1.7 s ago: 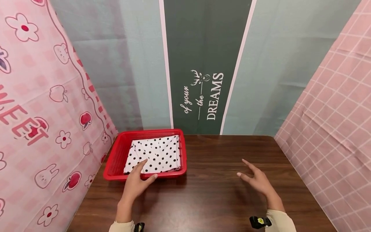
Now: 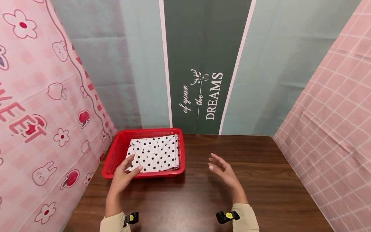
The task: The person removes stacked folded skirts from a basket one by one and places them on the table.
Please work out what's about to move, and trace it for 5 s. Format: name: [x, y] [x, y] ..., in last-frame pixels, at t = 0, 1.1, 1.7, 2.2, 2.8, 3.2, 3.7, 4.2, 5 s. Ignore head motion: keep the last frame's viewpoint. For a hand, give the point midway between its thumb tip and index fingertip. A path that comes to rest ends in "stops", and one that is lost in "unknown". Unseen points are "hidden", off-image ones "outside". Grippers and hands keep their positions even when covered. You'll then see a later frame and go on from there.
left hand: [140, 162] [137, 155] [134, 152] [136, 152] [135, 150] [133, 154] [134, 157] [134, 157] [132, 154]
right hand: [215, 163] [190, 153] [181, 146] [175, 147] [171, 149] [170, 154] [168, 157] [166, 158] [162, 158]

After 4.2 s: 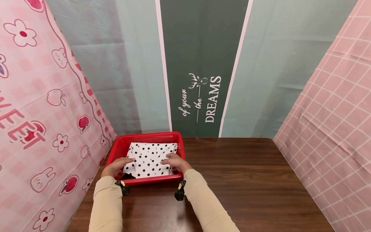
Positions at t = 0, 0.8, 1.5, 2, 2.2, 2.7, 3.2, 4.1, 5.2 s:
white polka-dot skirt: [151, 160] [149, 159] [147, 159] [146, 159] [146, 158] [147, 155] [148, 153] [162, 151] [192, 143]
left hand: [133, 162] [132, 158] [129, 159] [125, 157] [124, 157] [124, 154] [125, 154] [141, 152] [173, 143]
right hand: [166, 161] [162, 162] [162, 161] [164, 157] [164, 155] [168, 151] [170, 149] [185, 145] [218, 140]

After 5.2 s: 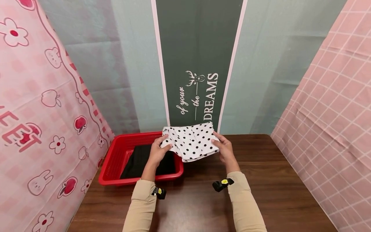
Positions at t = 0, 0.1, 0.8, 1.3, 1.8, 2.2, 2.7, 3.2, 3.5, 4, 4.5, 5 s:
white polka-dot skirt: [191, 141] [193, 141] [206, 144] [211, 148] [210, 151] stops
left hand: [172, 141] [175, 141] [190, 143] [199, 146] [199, 152] [200, 153] [200, 154] [202, 156] [202, 159] [202, 160] [198, 160] [194, 163]
right hand: [217, 137] [219, 137] [232, 140] [235, 143] [233, 148] [236, 155] [238, 156] [244, 158] [244, 159] [243, 160] [238, 160] [236, 161]

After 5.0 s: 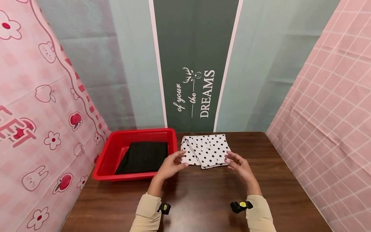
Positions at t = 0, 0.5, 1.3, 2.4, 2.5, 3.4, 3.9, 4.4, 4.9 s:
left hand: [190, 159] [183, 159] [163, 156] [134, 153] [133, 153] [127, 152] [124, 158] stops
right hand: [232, 158] [229, 159] [211, 156] [179, 149] [177, 149] [166, 146] [160, 154] [159, 159] [157, 166]

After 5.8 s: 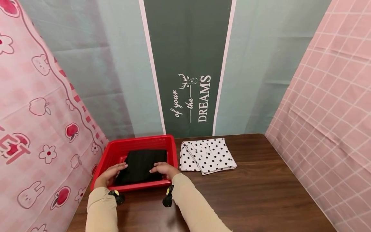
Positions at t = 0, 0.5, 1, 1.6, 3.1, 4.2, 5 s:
black folded skirt: [143, 166] [142, 166] [142, 166] [139, 166] [135, 167] [140, 164] [151, 164]
left hand: [128, 167] [128, 165] [129, 165] [125, 164] [122, 160] [125, 158] [134, 158]
right hand: [154, 170] [156, 167] [156, 163] [157, 162] [154, 160] [162, 153] [175, 149]

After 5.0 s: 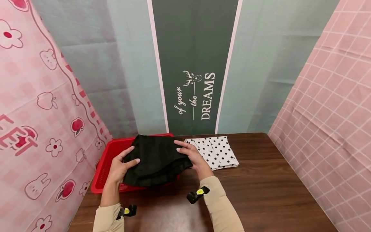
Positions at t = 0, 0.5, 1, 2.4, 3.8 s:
black folded skirt: [155, 160] [165, 162] [175, 166] [208, 179] [213, 197]
left hand: [138, 154] [146, 158] [157, 161] [190, 174] [199, 191]
right hand: [179, 146] [187, 149] [199, 153] [231, 168] [236, 184]

